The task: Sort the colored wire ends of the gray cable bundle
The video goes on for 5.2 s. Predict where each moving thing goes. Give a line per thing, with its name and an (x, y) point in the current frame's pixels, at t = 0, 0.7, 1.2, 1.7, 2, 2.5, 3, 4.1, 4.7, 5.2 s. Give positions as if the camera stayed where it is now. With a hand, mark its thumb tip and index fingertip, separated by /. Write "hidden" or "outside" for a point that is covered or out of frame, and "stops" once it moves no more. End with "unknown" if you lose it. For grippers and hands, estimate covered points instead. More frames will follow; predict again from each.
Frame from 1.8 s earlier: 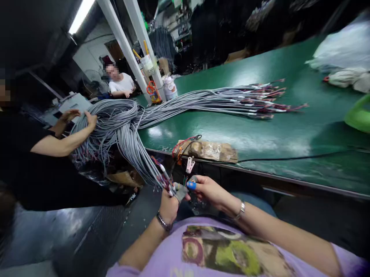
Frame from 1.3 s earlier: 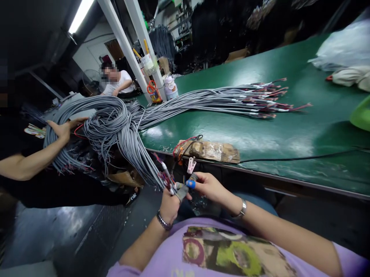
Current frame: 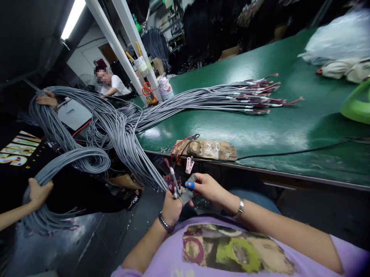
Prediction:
left hand: (192, 191)/(192, 201) (188, 187)/(192, 198) (193, 187)/(194, 200) (187, 189)/(189, 195) (189, 183)/(189, 188) (190, 182)/(189, 186) (193, 184)/(192, 189) (193, 181)/(192, 188) stops
right hand: (184, 185)/(190, 187) (185, 181)/(190, 188) (186, 183)/(190, 188) (199, 169)/(201, 175) (192, 161)/(189, 171) (193, 158)/(185, 166) (195, 157)/(187, 165) unknown

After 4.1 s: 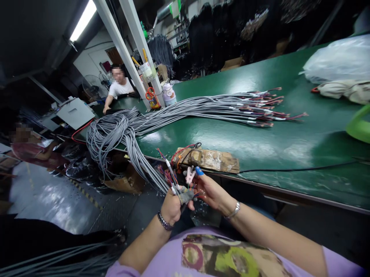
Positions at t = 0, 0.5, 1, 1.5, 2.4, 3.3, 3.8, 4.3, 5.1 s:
gray cable bundle with colored wire ends: (137, 156) (137, 157) (137, 157) (136, 156) (137, 158) (136, 159) (135, 164) (134, 167) (136, 163)
left hand: (193, 192)/(191, 199) (190, 189)/(190, 196) (190, 192)/(190, 199) (191, 191)/(191, 199) (191, 190)/(192, 199) (188, 190)/(191, 197) (188, 192)/(190, 201) (201, 211)/(198, 211) (190, 207)/(192, 218)

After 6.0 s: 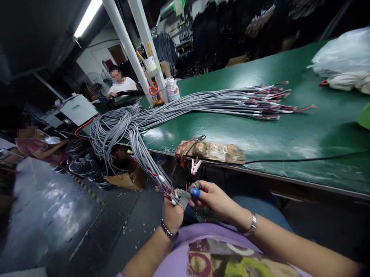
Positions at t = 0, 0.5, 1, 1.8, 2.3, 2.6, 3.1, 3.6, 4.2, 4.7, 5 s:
left hand: (189, 193)/(193, 202) (184, 188)/(188, 197) (194, 195)/(196, 207) (193, 181)/(194, 188) (195, 180)/(197, 189) (192, 184)/(195, 192) (194, 180)/(197, 191) (194, 180)/(198, 190) (192, 183)/(196, 190) (191, 184)/(195, 193) (193, 190)/(196, 201)
right hand: (189, 189)/(192, 193) (194, 182)/(196, 189) (187, 187)/(192, 190) (199, 159)/(192, 169) unknown

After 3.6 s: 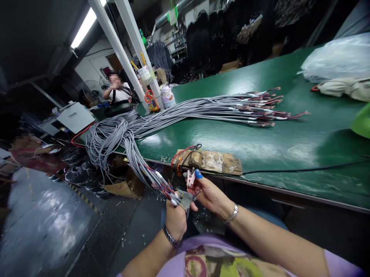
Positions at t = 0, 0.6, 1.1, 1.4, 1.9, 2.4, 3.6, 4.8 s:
left hand: (190, 193)/(194, 205) (188, 197)/(192, 204) (188, 198)/(192, 207) (189, 204)/(193, 217) (193, 206)/(195, 219) (192, 206)/(194, 219) (190, 203)/(194, 217) (188, 203)/(191, 215)
right hand: (196, 169)/(187, 178) (195, 171)/(188, 177) (197, 170)/(188, 178) (190, 196)/(192, 200) (191, 195)/(195, 197) (190, 202)/(194, 206) (188, 198)/(193, 202) (189, 195)/(191, 201)

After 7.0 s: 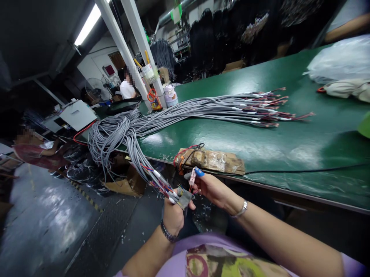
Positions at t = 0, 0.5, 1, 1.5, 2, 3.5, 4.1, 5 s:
left hand: (189, 193)/(191, 201) (192, 189)/(195, 200) (192, 189)/(195, 202) (192, 197)/(194, 211) (193, 199)/(196, 211) (189, 201)/(195, 212) (186, 197)/(188, 205) (190, 191)/(191, 197)
right hand: (195, 169)/(189, 178) (195, 170)/(190, 175) (195, 170)/(190, 174) (196, 186)/(194, 194) (196, 191)/(196, 196) (187, 194)/(188, 200) (201, 175)/(199, 181) (198, 167)/(191, 174)

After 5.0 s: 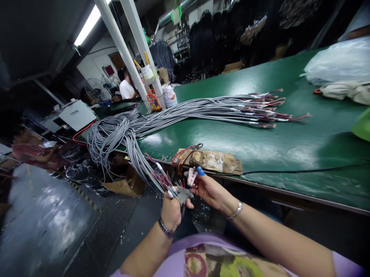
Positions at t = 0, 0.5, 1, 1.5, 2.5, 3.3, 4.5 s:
left hand: (188, 191)/(189, 197) (188, 193)/(188, 200) (194, 192)/(195, 200) (190, 200)/(192, 212) (190, 200)/(193, 210) (182, 195)/(186, 203) (185, 197)/(189, 207)

